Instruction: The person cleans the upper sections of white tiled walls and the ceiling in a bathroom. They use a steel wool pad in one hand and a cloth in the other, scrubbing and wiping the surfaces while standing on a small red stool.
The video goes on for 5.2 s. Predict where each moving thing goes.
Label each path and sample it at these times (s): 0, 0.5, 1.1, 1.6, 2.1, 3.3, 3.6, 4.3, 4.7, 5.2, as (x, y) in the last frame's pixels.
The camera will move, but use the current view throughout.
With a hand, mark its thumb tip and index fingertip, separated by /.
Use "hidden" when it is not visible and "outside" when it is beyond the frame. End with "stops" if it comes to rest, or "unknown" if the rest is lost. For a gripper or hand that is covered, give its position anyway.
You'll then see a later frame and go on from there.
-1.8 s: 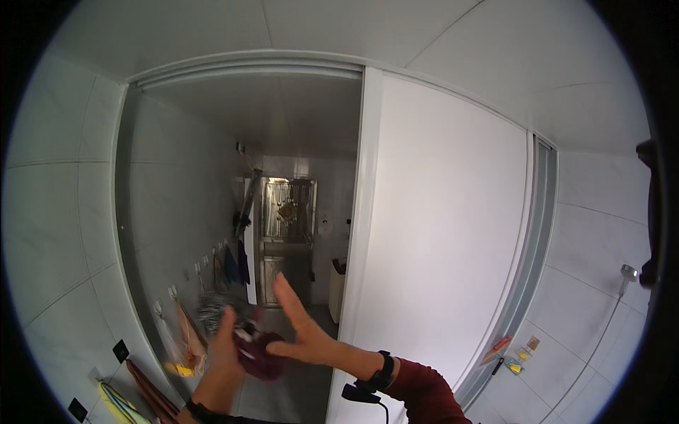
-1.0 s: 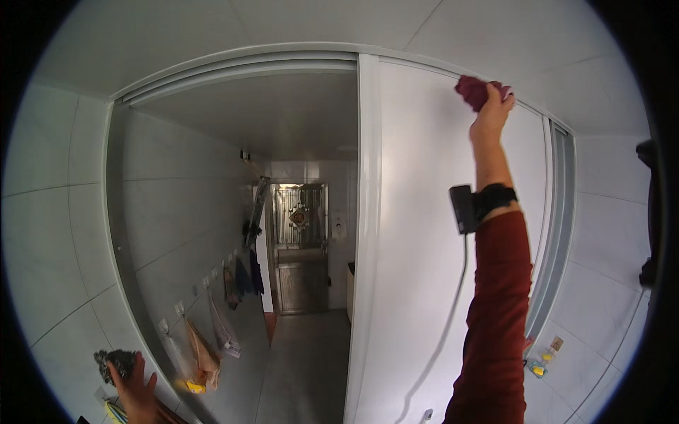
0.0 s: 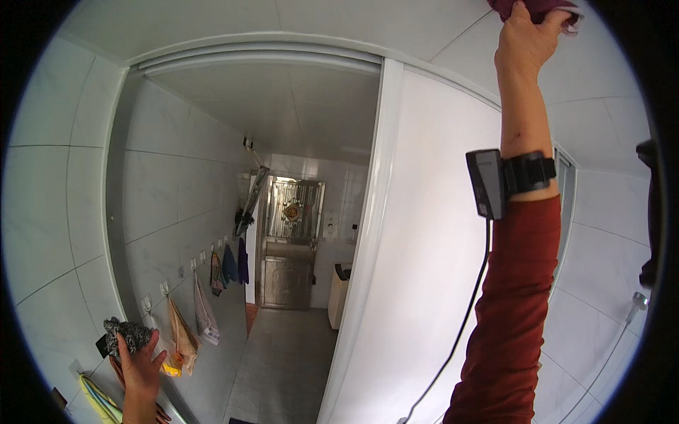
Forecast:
maroon cloth with white trim: (536, 8) (432, 33) (421, 28) outside (405, 35) (299, 14) outside outside outside outside
steel wool pad: (127, 336) (112, 354) (93, 371) (78, 371) (69, 383) (63, 387) (65, 385) (61, 355) (59, 292) (60, 265)
left hand: (115, 335)/(140, 330) (102, 353)/(126, 347) (83, 373)/(104, 363) (69, 374)/(88, 360) unknown
right hand: (510, 1)/(548, 5) (433, 33)/(436, 27) (395, 26)/(445, 36) outside (403, 34)/(415, 32) (290, 31)/outside (300, 22)/outside outside outside outside

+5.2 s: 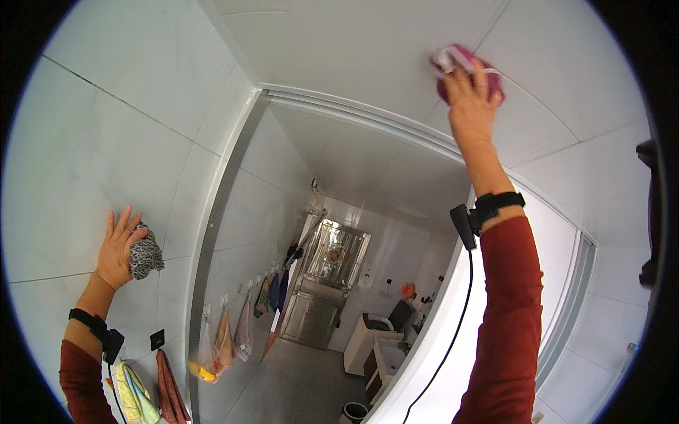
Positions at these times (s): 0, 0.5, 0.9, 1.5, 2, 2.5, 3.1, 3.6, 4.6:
maroon cloth with white trim: (467, 72) (467, 89) (453, 98) (423, 123) (431, 116) (414, 108) (405, 129) (409, 128) (495, 140)
right hand: (455, 93)/(448, 77) (455, 108)/(445, 90) (439, 112)/(432, 96) (409, 136)/(406, 123) (414, 128)/(413, 115) (409, 125)/(407, 111) (394, 137)/(393, 125) (402, 136)/(400, 122) (482, 136)/(492, 134)

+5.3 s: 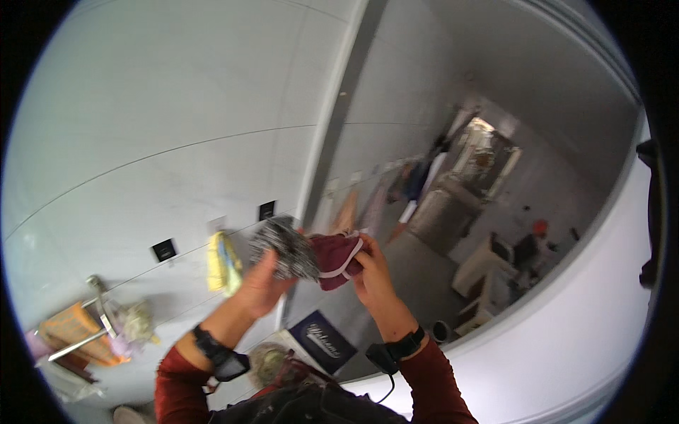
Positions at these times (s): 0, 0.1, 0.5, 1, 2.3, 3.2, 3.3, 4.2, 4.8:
maroon cloth with white trim: (335, 260) (315, 280) (265, 310) (138, 350) hidden hidden hidden hidden hidden
steel wool pad: (282, 249) (289, 274) (249, 315) (263, 310) (281, 305) (251, 310) (242, 315) (315, 330) (358, 339)
left hand: (266, 248)/(299, 237) (278, 276)/(303, 260) (254, 322)/(248, 300) (132, 339)/(119, 297) unknown
right hand: (352, 249)/(353, 234) (324, 271)/(318, 256) (268, 320)/(250, 300) (275, 314)/(245, 292) (284, 315)/(262, 291) (254, 321)/(237, 299) (244, 331)/(224, 303) (309, 334)/(312, 313) (344, 348)/(353, 320)

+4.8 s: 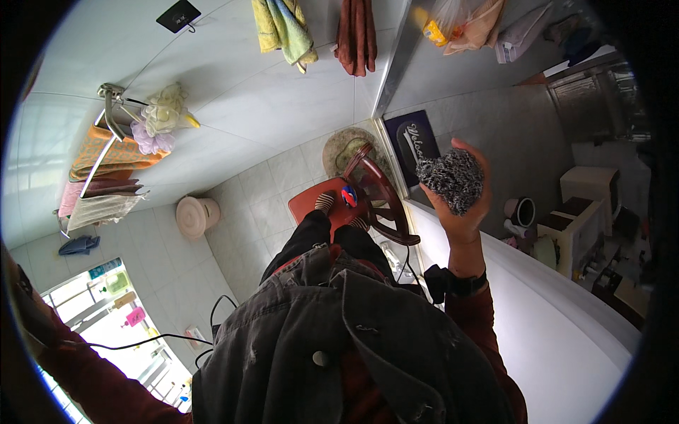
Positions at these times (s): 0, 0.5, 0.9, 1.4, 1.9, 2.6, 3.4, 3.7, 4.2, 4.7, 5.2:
steel wool pad: (451, 180) (403, 174) (289, 118) (191, 122) (167, 124) hidden hidden hidden hidden hidden hidden
right hand: (422, 180)/(457, 143) (374, 185)/(402, 139) (270, 145)/(291, 88) (197, 126)/(177, 102) (169, 133)/(156, 106) unknown

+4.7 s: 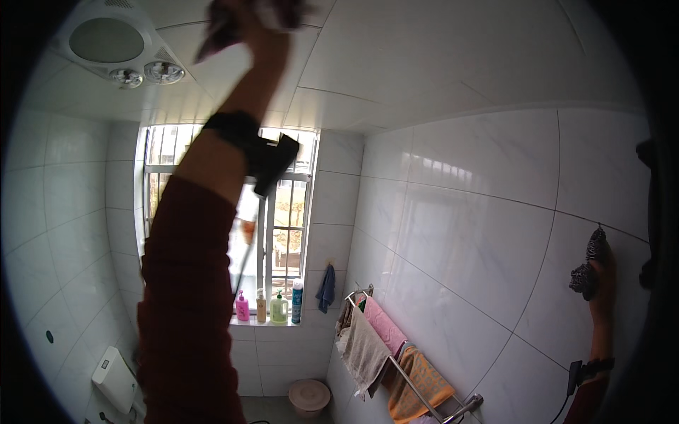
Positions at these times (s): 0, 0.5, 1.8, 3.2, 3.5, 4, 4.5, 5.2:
maroon cloth with white trim: (244, 19) (249, 33) (422, 70) outside outside outside outside (513, 38)
left hand: (256, 2)/outside (253, 20)/(259, 26) (419, 54)/(410, 37) outside outside outside (497, 16)/outside (506, 42)/(506, 3)
right hand: (593, 270)/(597, 248) (595, 269)/(595, 251) (588, 274)/(591, 261) stops

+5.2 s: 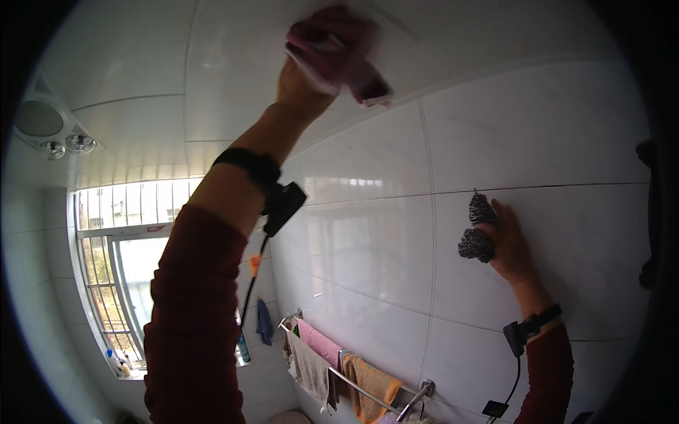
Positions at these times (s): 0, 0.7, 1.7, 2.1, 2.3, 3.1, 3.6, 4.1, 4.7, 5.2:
maroon cloth with white trim: (337, 53) (288, 57) (267, 71) (414, 70) (274, 48) (389, 50) (417, 46) (398, 35) outside (191, 33)
left hand: (332, 58)/(326, 22) (322, 51)/(320, 29) (289, 72)/(292, 42) (393, 78)/(401, 61) (312, 54)/(305, 21) (422, 63)/(414, 22) (419, 50)/(430, 14) (432, 44)/(428, 6) outside outside

